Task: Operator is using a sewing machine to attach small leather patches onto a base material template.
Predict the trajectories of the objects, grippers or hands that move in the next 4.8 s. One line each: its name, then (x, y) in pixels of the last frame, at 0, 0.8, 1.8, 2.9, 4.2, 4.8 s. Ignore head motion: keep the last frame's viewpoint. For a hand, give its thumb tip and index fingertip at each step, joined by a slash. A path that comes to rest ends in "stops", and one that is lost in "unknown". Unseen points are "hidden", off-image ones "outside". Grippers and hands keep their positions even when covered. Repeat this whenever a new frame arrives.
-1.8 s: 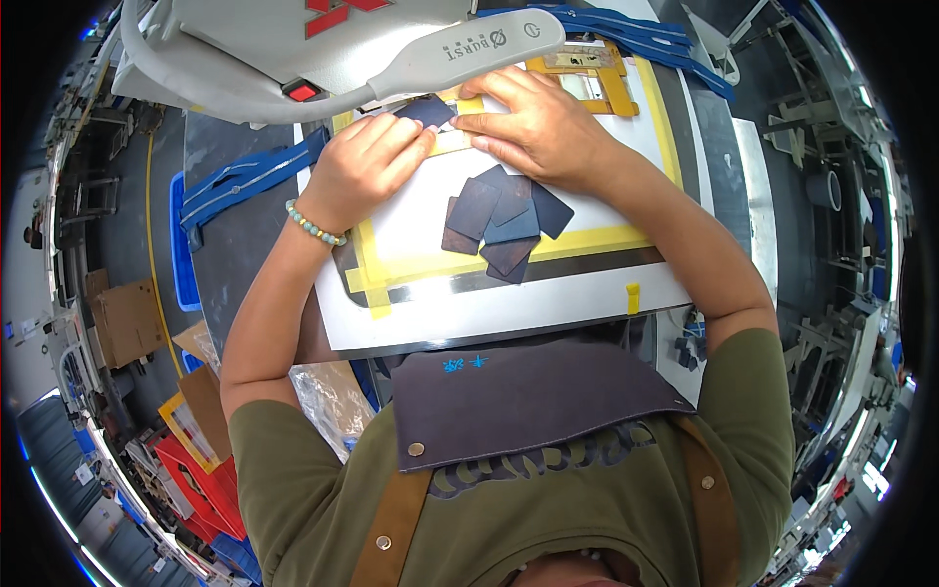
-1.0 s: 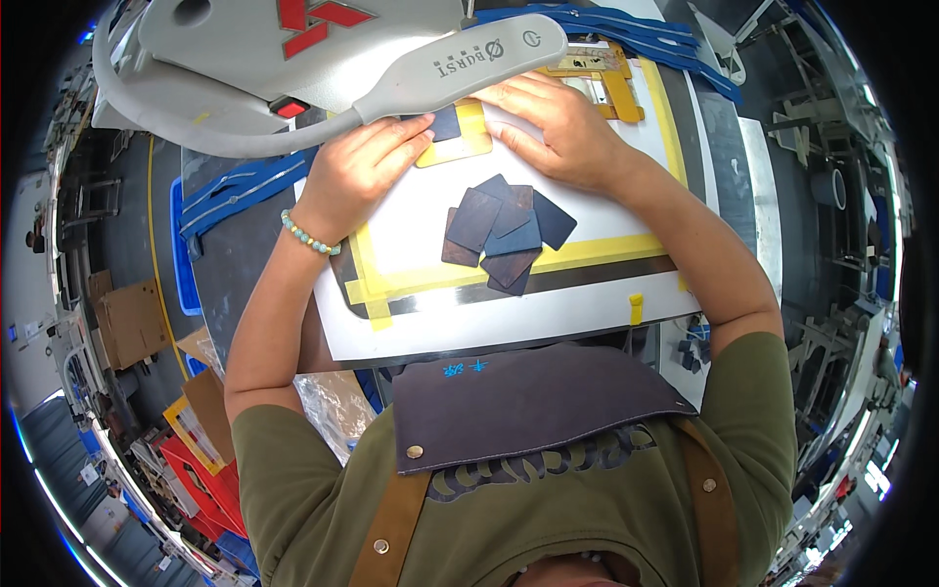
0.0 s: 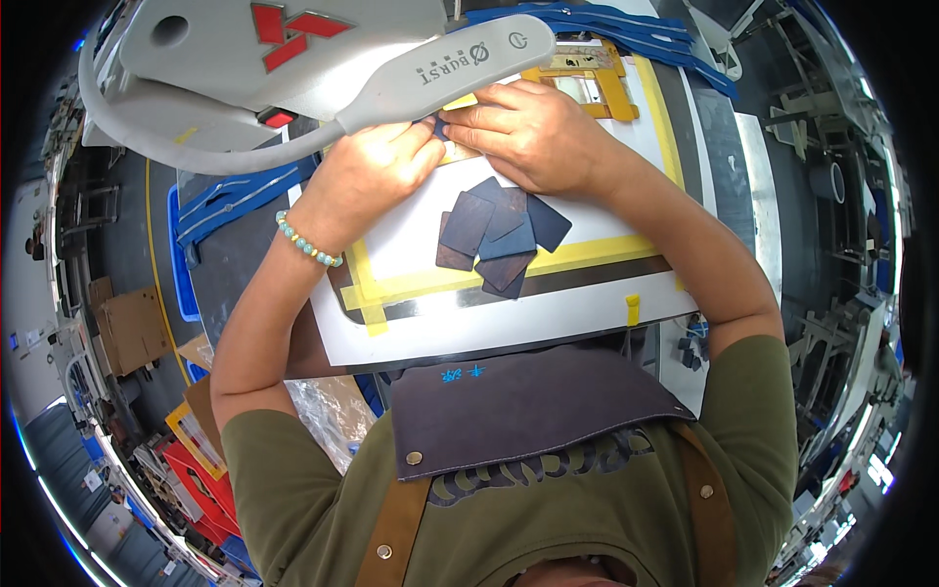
right hand: (484, 151)/(455, 134) (477, 158)/(442, 137) (491, 130)/(461, 119) (525, 12)/outside (491, 138)/(469, 124) (588, 114)/(553, 94)

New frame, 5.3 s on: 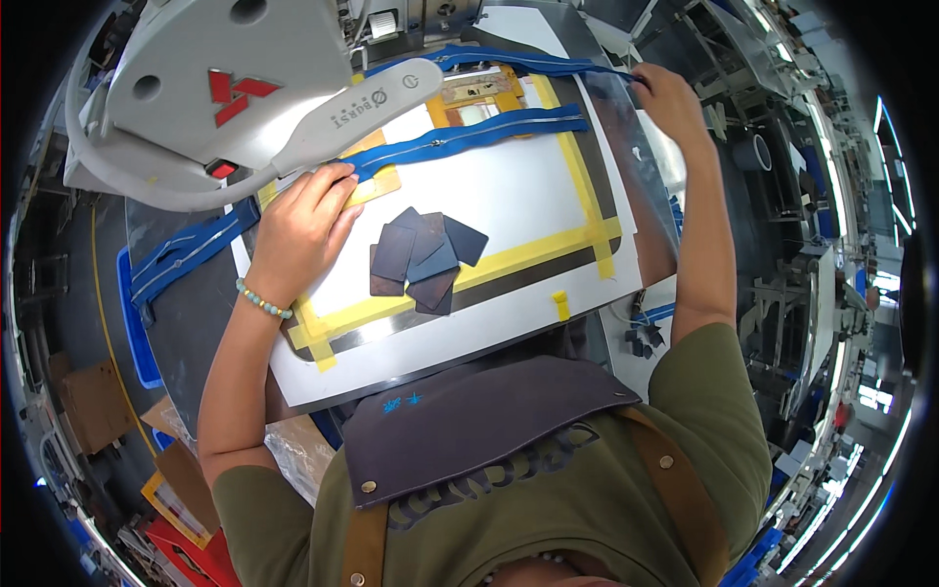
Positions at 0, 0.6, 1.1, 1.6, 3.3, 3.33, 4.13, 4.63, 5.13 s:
blue zipper: (458, 139) (460, 137) (471, 135) (439, 131) (453, 97) (458, 102) (439, 141) (444, 133) (447, 142)
blue zipper: (514, 60) (608, 80) (558, 35) (758, 189) hidden hidden hidden hidden hidden
left hand: (354, 208)/(351, 182) (347, 213)/(346, 187) (353, 209)/(353, 181) (322, 207)/(327, 183) (324, 173)/(330, 153) (332, 172)/(339, 151) (339, 198)/(338, 174) (355, 207)/(356, 180) (356, 210)/(354, 182)
right hand: (639, 83)/(638, 73) outside (542, 45)/(546, 47) (786, 127)/(764, 120) (731, 231)/(720, 216) (741, 234)/(731, 217) (471, 172)/(451, 153) (477, 131)/(442, 117) (523, 130)/(486, 120)

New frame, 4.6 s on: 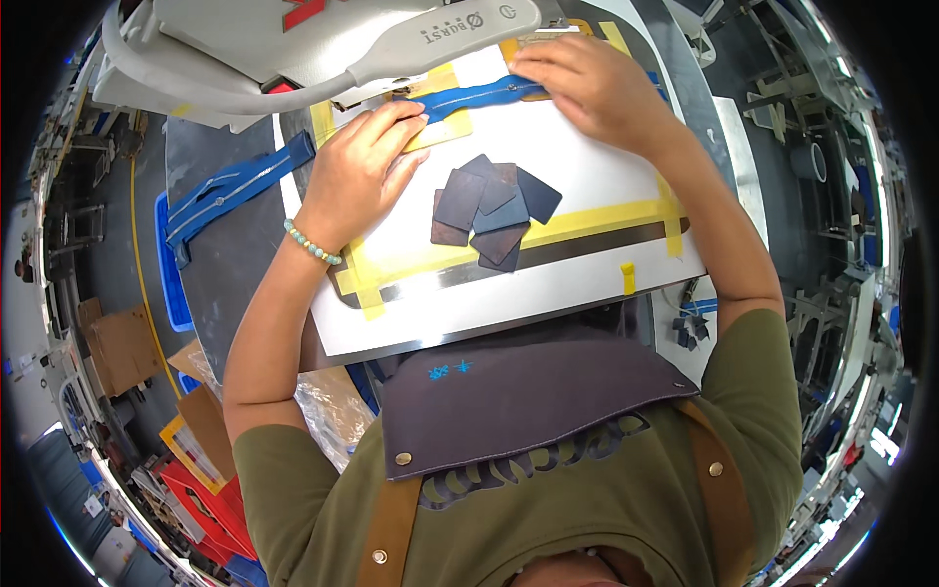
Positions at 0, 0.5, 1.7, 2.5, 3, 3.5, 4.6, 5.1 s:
blue zipper: (521, 87) (523, 96) (574, 78) (556, 81) (521, 96) (498, 89) (526, 92) (558, 78)
left hand: (420, 153)/(423, 125) (422, 156)/(421, 126) (411, 157)/(408, 126) (395, 152)/(399, 129) (423, 168)/(423, 125) (428, 164)/(429, 123) (424, 160)/(429, 126) (408, 154)/(402, 125)
right hand: (554, 89)/(520, 70) (600, 95)/(563, 80) (496, 121)/(460, 118) (482, 129)/(437, 124) (508, 101)/(461, 97) (509, 112)/(466, 109) (504, 103)/(496, 98) (471, 143)/(446, 117)

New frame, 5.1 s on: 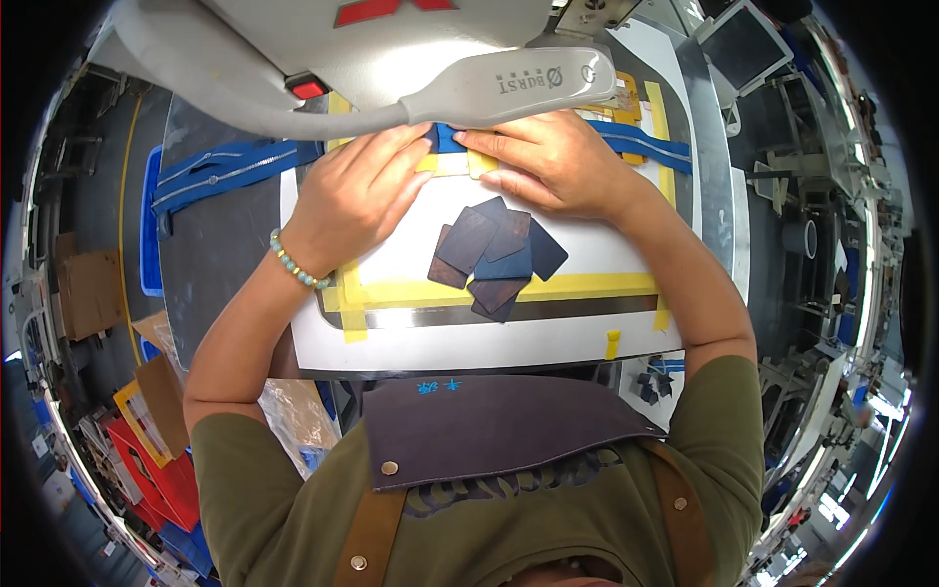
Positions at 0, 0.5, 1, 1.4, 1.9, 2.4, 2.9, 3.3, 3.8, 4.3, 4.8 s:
blue zipper: (594, 134) (583, 132) (547, 143) (550, 140) (550, 144) (596, 135) (603, 134) (597, 134) (596, 134) (633, 139) (604, 136)
left hand: (420, 177)/(422, 146) (423, 189)/(428, 154) (429, 185)/(440, 154) (427, 183)/(441, 152) (420, 181)/(442, 150) (429, 179)/(450, 149) (419, 185)/(435, 153) (410, 190)/(430, 156) (408, 185)/(433, 158) (411, 187)/(441, 162) (413, 187)/(439, 163)
right hand: (488, 180)/(469, 146) (478, 204)/(461, 156) (517, 149)/(503, 125) (521, 149)/(510, 126) (515, 146)/(508, 136) (485, 174)/(470, 149) (474, 196)/(467, 153) (473, 200)/(473, 152) (476, 197)/(468, 145) (519, 190)/(503, 153) (482, 171)/(475, 131)

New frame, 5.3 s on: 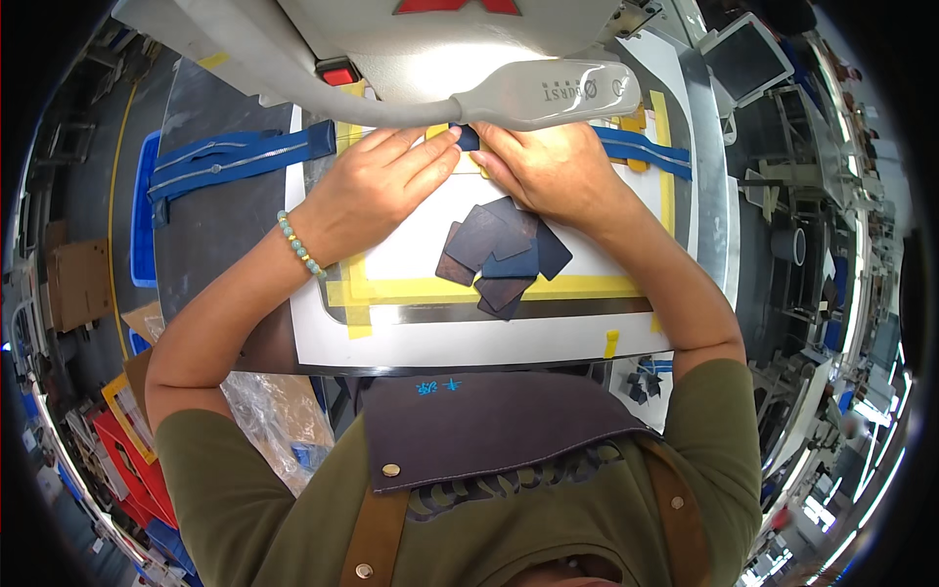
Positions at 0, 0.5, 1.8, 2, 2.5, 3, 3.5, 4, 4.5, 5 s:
blue zipper: (607, 141) (560, 141) (622, 141) (630, 144) (584, 137) (586, 140) (599, 138) (587, 137) stops
yellow hinged template flap: (483, 161) (495, 146) (491, 153) (492, 151) (492, 148) (492, 144) (492, 141) (489, 141) (489, 149) (490, 151)
right hand: (483, 161)/(479, 127) (523, 149)/(508, 117) (509, 169)/(496, 135) (511, 158)/(498, 121) (469, 170)/(468, 140) (461, 173)/(471, 126) (517, 191)/(504, 151) (520, 194)/(495, 155) stops

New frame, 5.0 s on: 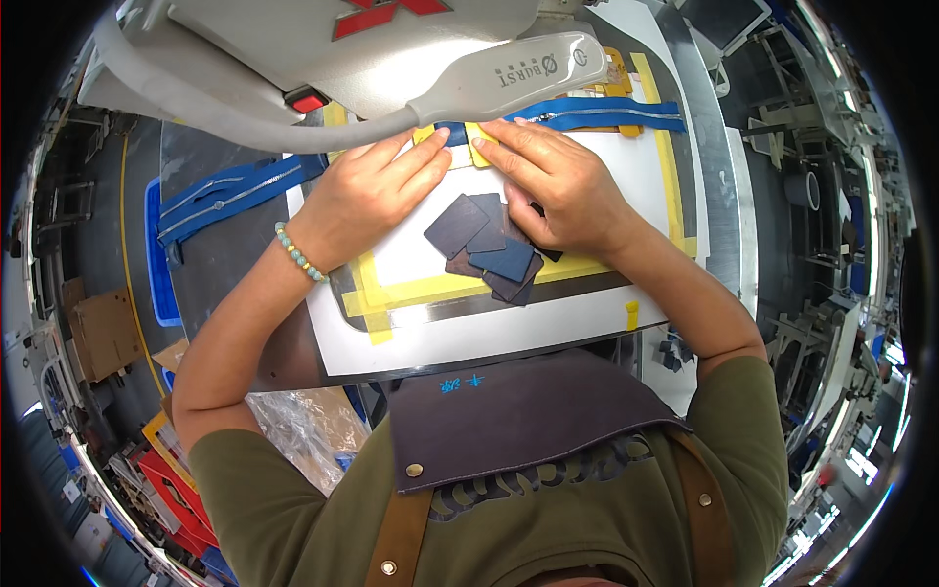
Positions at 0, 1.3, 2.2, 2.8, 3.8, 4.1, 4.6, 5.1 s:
navy leather patch: (453, 134) (449, 130) hidden hidden (464, 177) (450, 167) (440, 169) (436, 167)
blue zipper: (575, 113) (573, 108) (598, 101) (601, 98) (582, 188) (589, 174) (535, 156) (617, 168)
yellow hinged template flap: (480, 144) (474, 141) (463, 137) (472, 122) hidden hidden hidden hidden
left hand: (416, 180)/(438, 155) (414, 177)/(435, 158) (398, 169)/(419, 149) (380, 162)/(386, 123) (447, 209)/(447, 147) (442, 180)/(437, 168) (433, 185)/(434, 164) (409, 175)/(421, 159)
right hand: (512, 182)/(486, 151) (507, 188)/(483, 149) (498, 180)/(474, 135) (506, 142)/(493, 111) (515, 205)/(546, 216) (509, 139)/(521, 155) (488, 180)/(479, 161) (489, 194)/(486, 191)

